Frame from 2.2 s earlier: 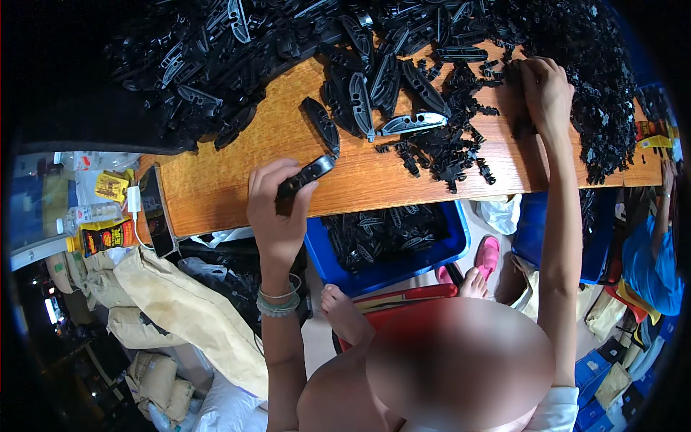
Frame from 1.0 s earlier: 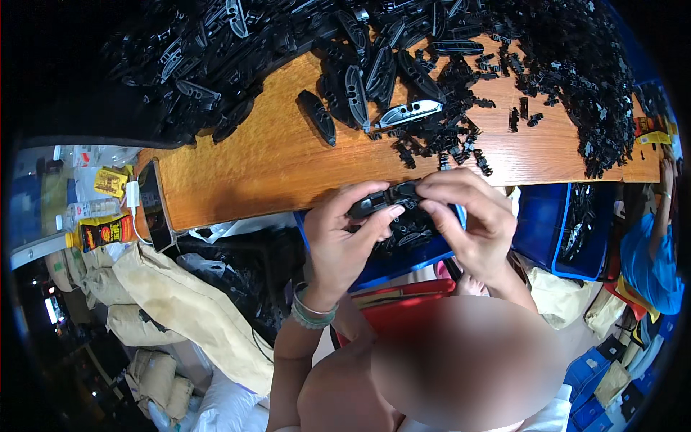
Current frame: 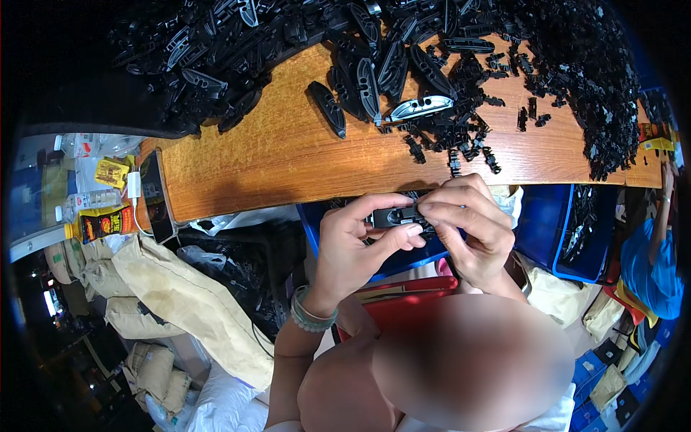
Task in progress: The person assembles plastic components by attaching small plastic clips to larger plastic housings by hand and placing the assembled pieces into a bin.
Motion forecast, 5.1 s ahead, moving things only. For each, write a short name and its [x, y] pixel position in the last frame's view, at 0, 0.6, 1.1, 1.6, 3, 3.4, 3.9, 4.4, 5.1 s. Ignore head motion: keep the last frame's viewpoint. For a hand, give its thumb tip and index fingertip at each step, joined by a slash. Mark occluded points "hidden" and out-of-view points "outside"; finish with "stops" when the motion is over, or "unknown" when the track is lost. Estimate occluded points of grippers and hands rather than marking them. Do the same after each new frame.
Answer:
black oblong plastic housing: [326, 108] [326, 108] [326, 106] [325, 99] [403, 202] hidden hidden hidden hidden
black oblong plastic housing: [368, 89] [368, 89] [368, 89] [368, 89] [368, 89] [368, 85] [370, 115] [392, 167] hidden
small black plastic clip: [415, 150] [415, 150] [416, 157] [417, 165] hidden hidden hidden hidden hidden
small black plastic clip: hidden hidden hidden hidden hidden hidden [447, 111] [398, 163] hidden
left hand: [407, 226]/[407, 199] [397, 239]/[402, 213] [338, 111]/[315, 93] [327, 119]/[318, 99] [402, 211]/[389, 196] [371, 101]/[340, 100] [369, 135]/[351, 121] [404, 181]/[396, 155] [410, 132]/[405, 113]
right hand: [431, 225]/[427, 208] [421, 233]/[424, 207] [416, 152]/[414, 139] [433, 170]/[430, 153] [422, 212]/[424, 196] [436, 207]/[429, 191] [454, 120]/[460, 112] [428, 175]/[421, 160] [425, 248]/[423, 236]

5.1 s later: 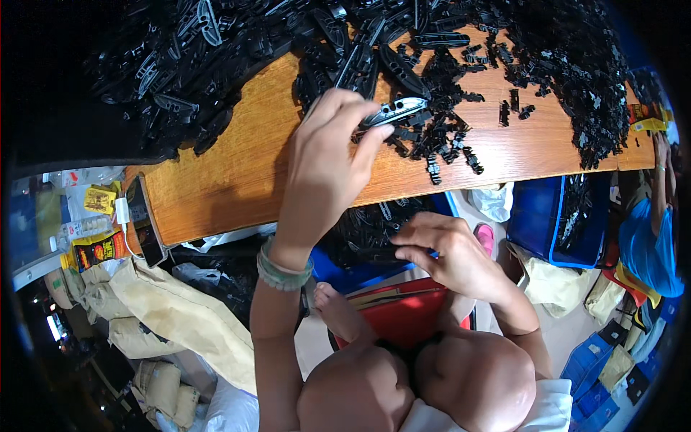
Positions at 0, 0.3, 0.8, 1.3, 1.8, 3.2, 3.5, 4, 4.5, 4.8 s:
black oblong plastic housing: [393, 111] [401, 108] [397, 125] [397, 167] [399, 193] hidden hidden hidden hidden hidden
black oblong plastic housing: hidden hidden hidden [349, 70] [349, 70] [345, 71] [318, 120] [359, 176] [360, 186] [364, 200]
small black plastic clip: [504, 112] [508, 112] [474, 124] [410, 165] hidden hidden hidden hidden hidden hidden
small black plastic clip: hidden hidden hidden hidden hidden hidden [376, 118] [376, 170] hidden hidden
left hand: [385, 139]/[378, 119] [395, 118]/[384, 102] [393, 133]/[393, 113] [402, 187]/[398, 161] [397, 203]/[401, 180] [350, 91]/[329, 76] [309, 138]/[304, 126] [365, 180]/[344, 149] [369, 197]/[360, 178] [374, 211]/[361, 190]
right hand: [410, 255]/[408, 243] [511, 123]/[520, 120] [481, 139]/[480, 118] [434, 169]/[436, 151] [423, 208]/[425, 179] [383, 135]/[383, 117] [399, 131]/[397, 119] [401, 173]/[388, 158] [399, 196]/[397, 168] [395, 211]/[397, 181]

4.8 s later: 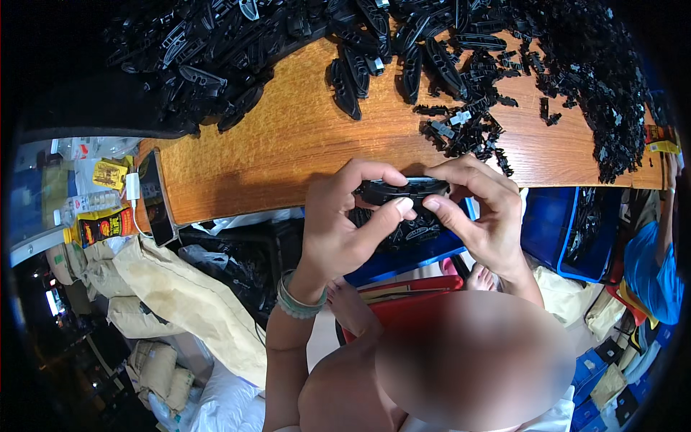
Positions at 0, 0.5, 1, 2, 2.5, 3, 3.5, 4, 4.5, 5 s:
black oblong plastic housing: [404, 190] [407, 201] [389, 259] hidden hidden hidden hidden hidden hidden hidden
black oblong plastic housing: [344, 90] [344, 90] [344, 90] [402, 181] [410, 204] [405, 197] [410, 254] hidden hidden hidden
black oblong plastic housing: [356, 71] [356, 71] [356, 71] [356, 71] [356, 71] [356, 71] [356, 71] [339, 76] [392, 152] [419, 178]
small black plastic clip: hidden hidden hidden [426, 148] [415, 196] hidden hidden hidden hidden hidden
small black plastic clip: hidden hidden hidden hidden hidden hidden hidden hidden [435, 138] [431, 170]
left hand: [407, 203]/[396, 181] [413, 216]/[396, 189] [350, 147]/[347, 153] [418, 185]/[397, 164] [413, 220]/[390, 157] [409, 211]/[398, 185] [378, 166]/[379, 151] [347, 79]/[327, 65] [386, 169]/[380, 137] [423, 188]/[415, 147]
right hand: [427, 205]/[431, 176] [429, 214]/[425, 183] [411, 253]/[405, 239] [436, 159]/[422, 140] [426, 198]/[423, 188] [430, 203]/[435, 186] [427, 250]/[421, 232] [470, 116]/[466, 106] [452, 147]/[446, 134] [454, 171]/[452, 163]

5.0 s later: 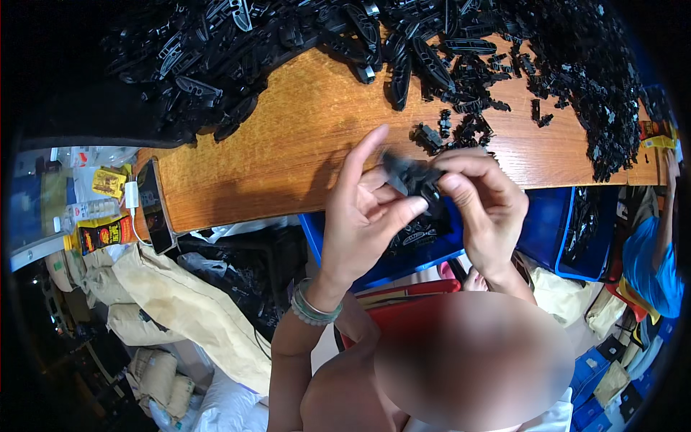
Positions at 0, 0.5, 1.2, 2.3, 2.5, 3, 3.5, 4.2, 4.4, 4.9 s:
black oblong plastic housing: [399, 80] [399, 80] [399, 80] [363, 136] [381, 164] [389, 168] hidden hidden hidden hidden
black oblong plastic housing: hidden hidden hidden [336, 67] [336, 67] [336, 67] [330, 64] [378, 171] [384, 169] [390, 171]
small black plastic clip: [423, 175] [413, 188] hidden hidden hidden hidden hidden hidden hidden hidden
small black plastic clip: hidden hidden hidden [430, 112] [390, 159] hidden hidden hidden hidden hidden
small black plastic clip: hidden hidden hidden [422, 135] [422, 135] [422, 135] [422, 135] [406, 166] [400, 167] [402, 169]
left hand: [416, 193]/[408, 153] [409, 203]/[408, 176] [402, 99]/[385, 91] [359, 152]/[344, 133] [382, 172]/[370, 146] [385, 176]/[378, 156] [351, 70]/[317, 51] [403, 189]/[393, 158] [410, 189]/[398, 161] [411, 187]/[405, 159]
right hand: [446, 176]/[443, 168] [437, 185]/[438, 177] [423, 220]/[423, 206] [441, 132]/[440, 117] [422, 164]/[412, 150] [416, 179]/[422, 154] [427, 211]/[422, 200] [426, 177]/[423, 155] [428, 180]/[423, 159] [432, 186]/[427, 162]

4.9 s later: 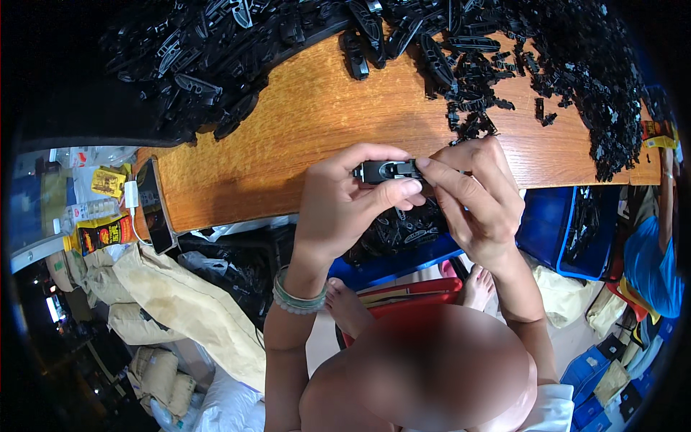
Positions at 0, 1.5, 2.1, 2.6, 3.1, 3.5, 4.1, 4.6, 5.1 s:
black oblong plastic housing: [354, 55] [367, 132] [403, 170] [415, 251] hidden hidden hidden hidden hidden
black oblong plastic housing: hidden hidden hidden hidden [344, 36] [330, 47] [422, 167] [419, 188] hidden
small black plastic clip: hidden [438, 135] [421, 161] hidden hidden hidden hidden hidden hidden
small black plastic clip: hidden hidden hidden hidden hidden [465, 122] [439, 163] hidden hidden
left hand: [414, 186]/[408, 158] [374, 143]/[363, 116] [408, 183]/[405, 159] [405, 123]/[408, 101] [360, 36]/[346, 22] [342, 64]/[331, 42] [426, 182]/[417, 156] [411, 193]/[414, 178] [353, 79]/[333, 60]
right hand: [435, 185]/[430, 162] [455, 142]/[453, 119] [435, 178]/[435, 155] [433, 249]/[428, 233] [472, 154]/[467, 132] [476, 137]/[467, 117] [456, 167]/[460, 152] [442, 204]/[441, 186] [496, 166]/[498, 156]

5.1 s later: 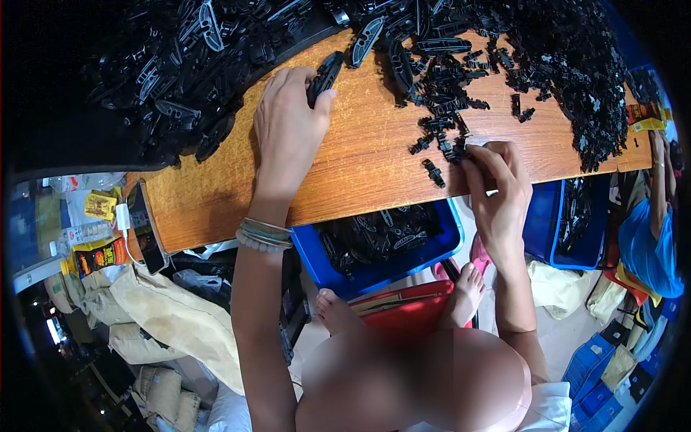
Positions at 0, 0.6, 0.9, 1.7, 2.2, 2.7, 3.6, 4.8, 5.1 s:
black oblong plastic housing: [325, 78] [399, 178] [422, 184] [412, 211] hidden hidden hidden hidden hidden
black oblong plastic housing: [401, 67] [401, 67] [401, 67] [401, 67] [395, 65] [380, 158] [416, 210] hidden hidden
black oblong plastic housing: [366, 40] [366, 40] [366, 40] [366, 40] [366, 40] [366, 40] [366, 40] [382, 146] [404, 169]
small black plastic clip: hidden [449, 178] [433, 176] hidden hidden hidden hidden hidden hidden
small black plastic clip: hidden hidden hidden hidden hidden hidden hidden [429, 139] [410, 163]
left hand: [326, 92]/[305, 75] [399, 190]/[389, 164] [414, 208]/[397, 162] [411, 220]/[409, 196] [416, 78]/[383, 79] [383, 166]/[367, 141] [412, 214]/[410, 196] [372, 163]/[366, 139] [400, 182]/[393, 156]
right hand: [474, 167]/[476, 157] [466, 181]/[464, 163] [450, 190]/[448, 172] [430, 220]/[436, 197] [436, 196]/[439, 182] [455, 183]/[450, 163] [431, 223]/[434, 201] [444, 150]/[436, 128] [422, 167]/[421, 153]

